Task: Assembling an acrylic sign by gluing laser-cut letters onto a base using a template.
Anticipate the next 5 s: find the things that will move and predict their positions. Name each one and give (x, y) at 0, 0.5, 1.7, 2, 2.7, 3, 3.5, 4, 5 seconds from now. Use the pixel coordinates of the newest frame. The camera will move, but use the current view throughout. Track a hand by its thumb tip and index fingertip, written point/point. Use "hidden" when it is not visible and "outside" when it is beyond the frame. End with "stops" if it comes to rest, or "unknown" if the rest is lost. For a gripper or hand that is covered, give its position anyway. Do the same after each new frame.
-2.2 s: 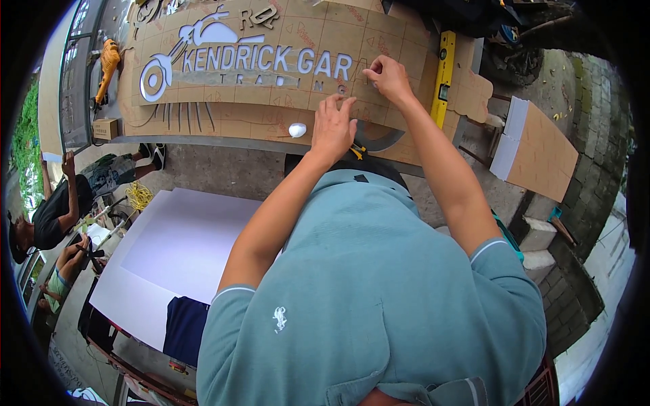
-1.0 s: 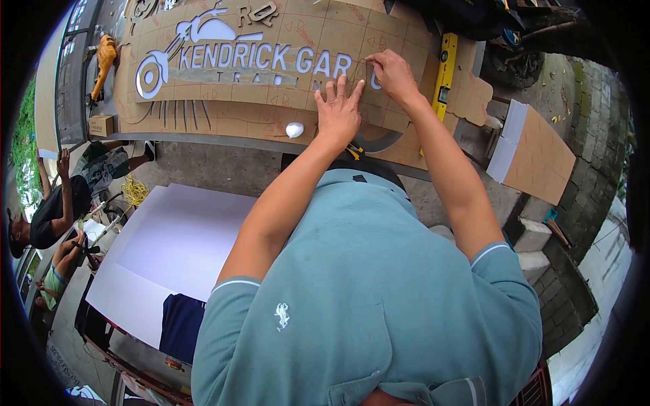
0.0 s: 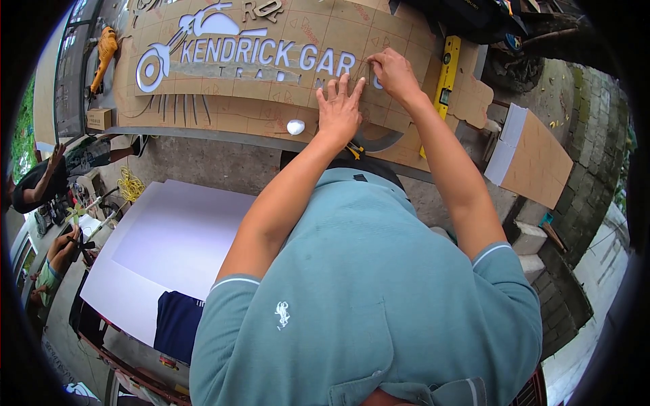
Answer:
brown laser-cut letter A: (363, 69) (363, 69) (361, 70) (362, 71) (354, 146) (276, 130) (251, 89) (260, 90) (260, 90)
small white glue bottle: (296, 127) (296, 127) (296, 127) (296, 127) (296, 127) (296, 127) (294, 128) (352, 117) (402, 119)
left hand: (355, 112)/(363, 80) (356, 111)/(362, 80) (354, 114)/(362, 82) (354, 116)/(363, 85) (345, 160)/(346, 139) (274, 150)/(268, 129) (249, 93)/(245, 88) (306, 93)/(306, 71) (337, 87)/(360, 70)
right hand: (375, 62)/(371, 60) (375, 64)/(371, 61) (371, 63)/(374, 59) (372, 62)/(376, 58) (366, 133)/(368, 126) (333, 128)/(332, 115) (300, 136)/(292, 124) (347, 126)/(351, 109) (395, 123)/(401, 112)

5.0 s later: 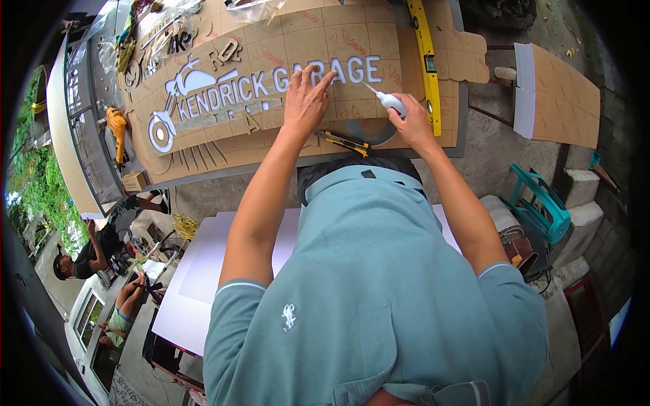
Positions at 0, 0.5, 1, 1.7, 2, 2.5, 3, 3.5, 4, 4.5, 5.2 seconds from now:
small white glue bottle: (392, 104) (391, 102) (391, 102) (389, 100) (387, 100) (387, 100) (387, 101) (388, 104) (399, 101) (399, 101) (332, 115)
left hand: (321, 95)/(335, 71) (322, 95)/(335, 72) (322, 95)/(334, 71) (323, 95)/(334, 71) (322, 94)/(335, 71) (322, 95)/(335, 71) (322, 95)/(334, 71) (322, 95)/(335, 71) (322, 94)/(336, 71) (324, 89)/(335, 71) (338, 128)/(330, 107)
right hand: (390, 110)/(392, 97) (390, 109)/(391, 96) (391, 108)/(392, 95) (390, 107)/(389, 94) (388, 107)/(387, 94) (386, 108)/(385, 95) (387, 107)/(385, 96) (388, 111)/(387, 99) (396, 108)/(399, 96) (394, 107)/(398, 95) (336, 121)/(333, 107)

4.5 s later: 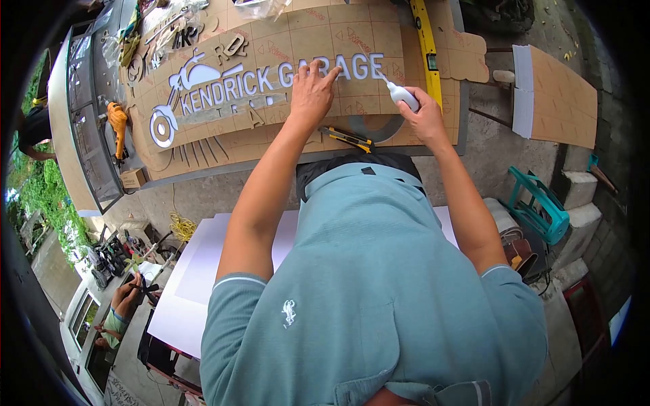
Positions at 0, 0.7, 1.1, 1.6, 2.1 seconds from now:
small white glue bottle: (402, 96) (339, 108) (307, 115) (306, 116) (308, 111)
left hand: (328, 86)/(339, 68) (342, 122)/(335, 102) (310, 120)/(305, 108) (310, 121)/(303, 112) (311, 115)/(305, 105)
right hand: (397, 103)/(401, 92) (341, 116)/(338, 102) (356, 99)/(347, 82) (368, 83)/(347, 66) (367, 81)/(347, 67)

